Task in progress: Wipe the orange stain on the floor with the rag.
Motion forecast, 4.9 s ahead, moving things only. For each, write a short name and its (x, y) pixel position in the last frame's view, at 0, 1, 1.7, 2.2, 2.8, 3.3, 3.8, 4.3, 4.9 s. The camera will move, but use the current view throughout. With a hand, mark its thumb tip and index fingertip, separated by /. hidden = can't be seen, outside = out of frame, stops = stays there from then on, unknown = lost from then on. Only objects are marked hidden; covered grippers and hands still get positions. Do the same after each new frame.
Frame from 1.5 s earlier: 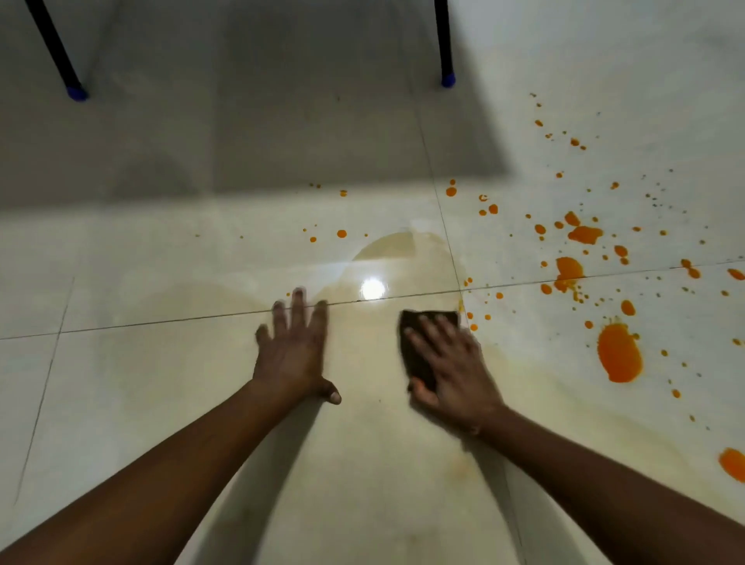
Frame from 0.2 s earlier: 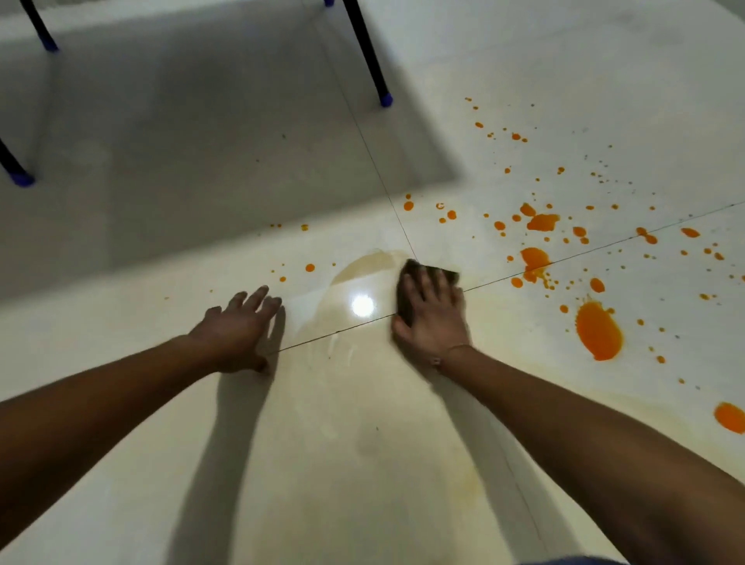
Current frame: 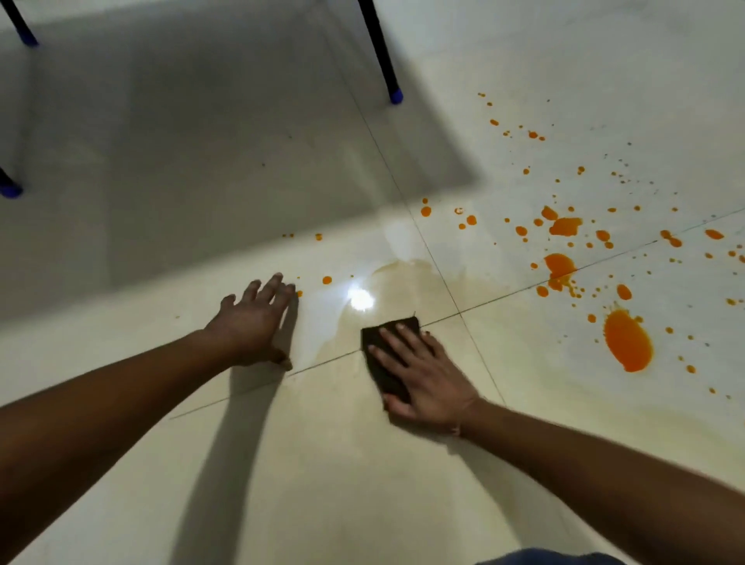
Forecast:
dark brown plaid rag: (393, 355) (342, 235) (242, 338) (314, 230) (275, 145) (268, 174) (351, 169) (470, 216) (518, 242)
left hand: (289, 362)/(287, 279) (212, 325)/(186, 263) (125, 322)/(130, 289) (228, 221)/(213, 197) (227, 206)/(212, 190) (225, 207)/(210, 190) (229, 208)/(216, 192) (383, 227)/(373, 200) (409, 241)/(388, 211)
right hand: (385, 399)/(374, 344) (318, 259)/(326, 219) (250, 380)/(224, 338) (291, 258)/(300, 220) (252, 166)/(265, 139) (265, 201)/(256, 173) (330, 193)/(339, 164) (442, 231)/(460, 203) (485, 252)/(508, 227)

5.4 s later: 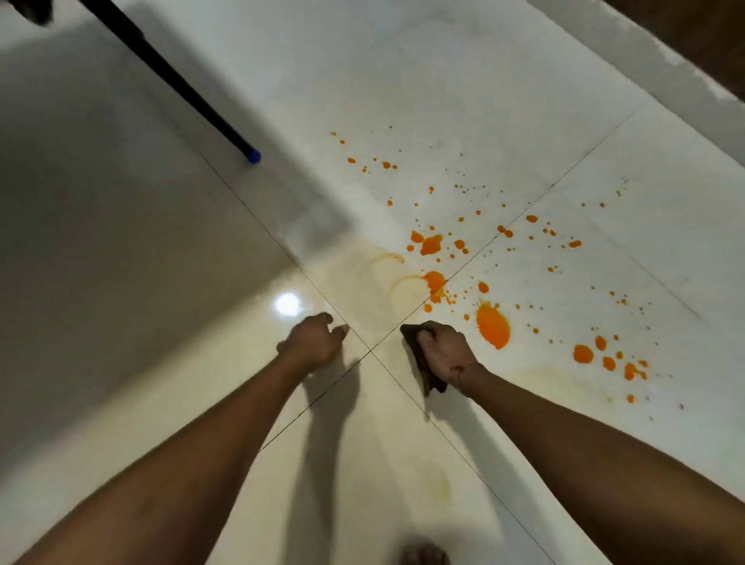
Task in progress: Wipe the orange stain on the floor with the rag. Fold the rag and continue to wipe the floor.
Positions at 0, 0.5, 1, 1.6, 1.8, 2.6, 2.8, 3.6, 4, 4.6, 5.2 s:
dark brown plaid rag: (424, 356) hidden hidden hidden hidden hidden hidden hidden outside (637, 415) (621, 442)

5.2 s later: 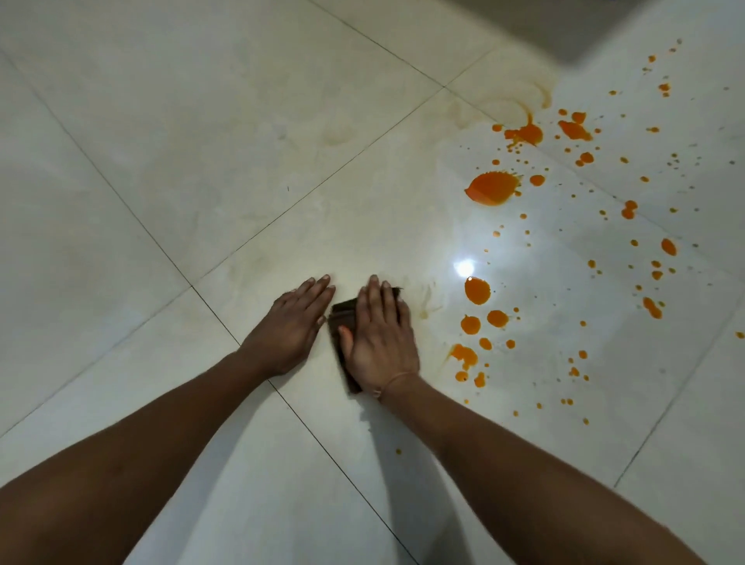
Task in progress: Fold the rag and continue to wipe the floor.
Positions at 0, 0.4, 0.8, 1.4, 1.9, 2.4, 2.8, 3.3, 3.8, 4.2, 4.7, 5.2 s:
dark brown plaid rag: (367, 338) (417, 347) (470, 320) (469, 362) (505, 337) (498, 294) (448, 302) (489, 277) (582, 330) (674, 352) (621, 499) (737, 497)
left hand: (322, 315)/(330, 288) (358, 298)/(363, 274) (381, 280)/(374, 254) (395, 263)/(386, 237) (395, 263)/(386, 236) (396, 264)/(388, 235) (396, 264)/(385, 237) (398, 265)/(388, 240) (491, 314)/(485, 280) (496, 311)/(488, 274) (559, 386)/(555, 347) (561, 385)/(555, 341)
right hand: (346, 325)/(369, 291) (395, 332)/(422, 296) (450, 297)/(483, 267) (450, 351)/(476, 309) (485, 317)/(520, 289) (475, 270)/(515, 250) (427, 325)/(432, 289) (461, 305)/(462, 266) (573, 366)/(566, 322) (629, 364)/(640, 329) (609, 562)/(600, 497) (674, 506)/(700, 465)

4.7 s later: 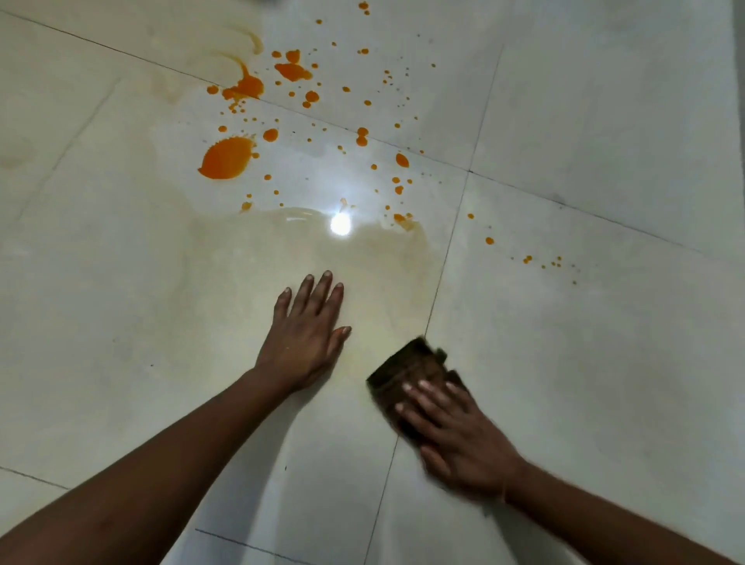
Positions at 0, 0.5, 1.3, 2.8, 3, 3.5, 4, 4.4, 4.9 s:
dark brown plaid rag: (417, 390) (488, 343) (503, 256) (429, 142) (384, 203) (382, 192) (399, 144) (383, 148) (340, 137)
left hand: (343, 324)/(336, 289) (343, 323)/(334, 283) (445, 340)/(415, 262) (336, 262)/(328, 175) (335, 255)/(321, 169) (332, 254)/(322, 170) (328, 221)/(323, 151) (285, 247)/(282, 207) (274, 244)/(269, 211)
right hand: (421, 444)/(400, 399) (454, 373)/(464, 330) (477, 274)/(488, 242) (393, 157)/(415, 130) (364, 243)/(365, 199) (366, 209)/(369, 189) (365, 125)/(386, 109) (343, 141)/(362, 118) (296, 130)/(317, 101)

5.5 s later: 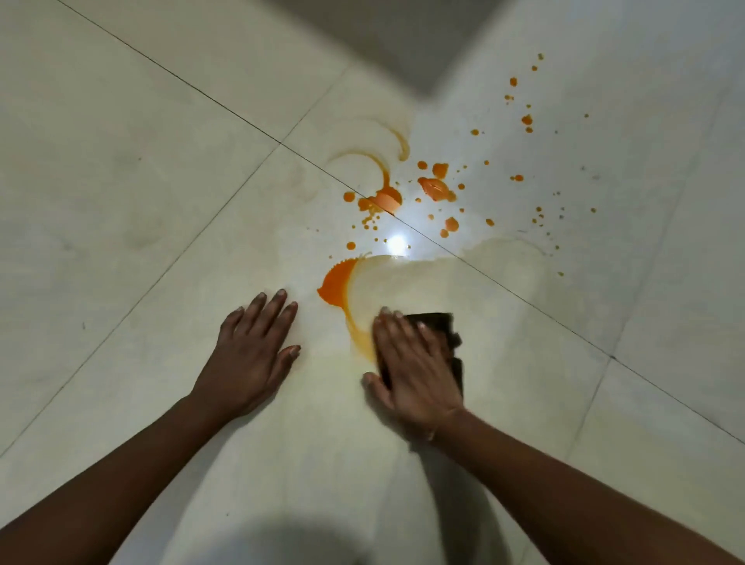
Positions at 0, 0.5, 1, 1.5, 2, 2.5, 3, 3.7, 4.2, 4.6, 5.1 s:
dark brown plaid rag: (419, 359) (429, 289) (371, 270) (349, 379) (368, 391) (443, 313) (550, 275) (589, 251) (535, 220) (490, 209) (402, 212)
left hand: (297, 344)/(291, 308) (278, 339)/(277, 304) (274, 338)/(279, 304) (270, 340)/(278, 304) (270, 338)/(278, 304) (347, 298)/(334, 261) (464, 306)/(467, 252) (477, 307)/(476, 252) (474, 306)/(475, 249) (394, 301)/(365, 226) (386, 314)/(345, 232)
right hand: (369, 372)/(383, 318) (377, 286)/(401, 244) (321, 269)/(348, 228) (297, 404)/(309, 344) (320, 424)/(322, 363) (393, 308)/(417, 265) (508, 255)/(540, 230) (552, 239)/(565, 205) (499, 227)/(519, 192) (456, 224)/(466, 192) (377, 237)/(367, 207)

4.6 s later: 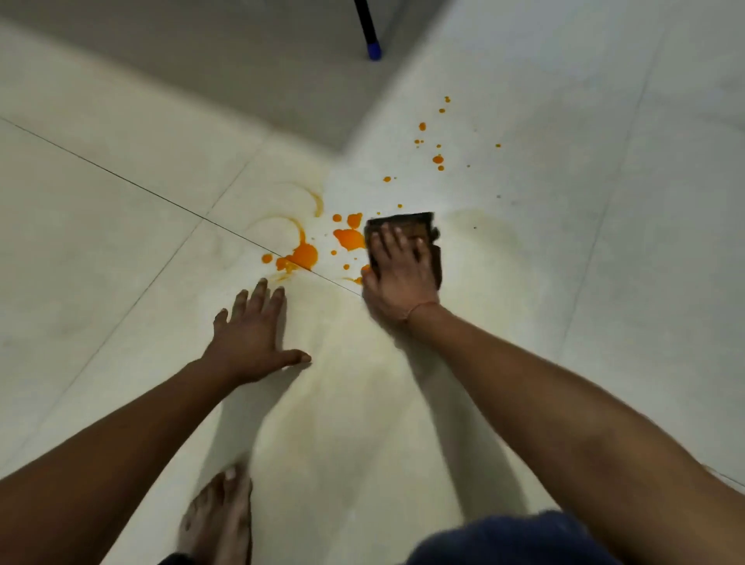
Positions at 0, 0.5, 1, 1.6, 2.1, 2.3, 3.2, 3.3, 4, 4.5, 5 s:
dark brown plaid rag: (403, 250) (312, 266) (335, 300) (333, 312) (281, 276) (293, 332) (298, 206) (313, 225) (330, 199) (338, 213) (414, 202)
left hand: (310, 357)/(278, 285) (303, 371)/(261, 294) (366, 300)/(345, 267) (361, 318)/(352, 280) (306, 273)/(286, 247) (319, 337)/(310, 298) (321, 213)/(317, 181) (335, 233)/(339, 197) (351, 210)/(351, 176) (360, 222)/(367, 191) (435, 214)/(443, 182)
right hand: (369, 271)/(379, 237) (284, 295)/(281, 266) (393, 262)/(393, 239) (402, 260)/(395, 237) (401, 263)/(393, 238) (382, 264)/(382, 242) (364, 260)/(366, 234) (366, 258)/(367, 232) (374, 255)/(378, 230) (397, 243)/(419, 224) (482, 216)/(508, 202)

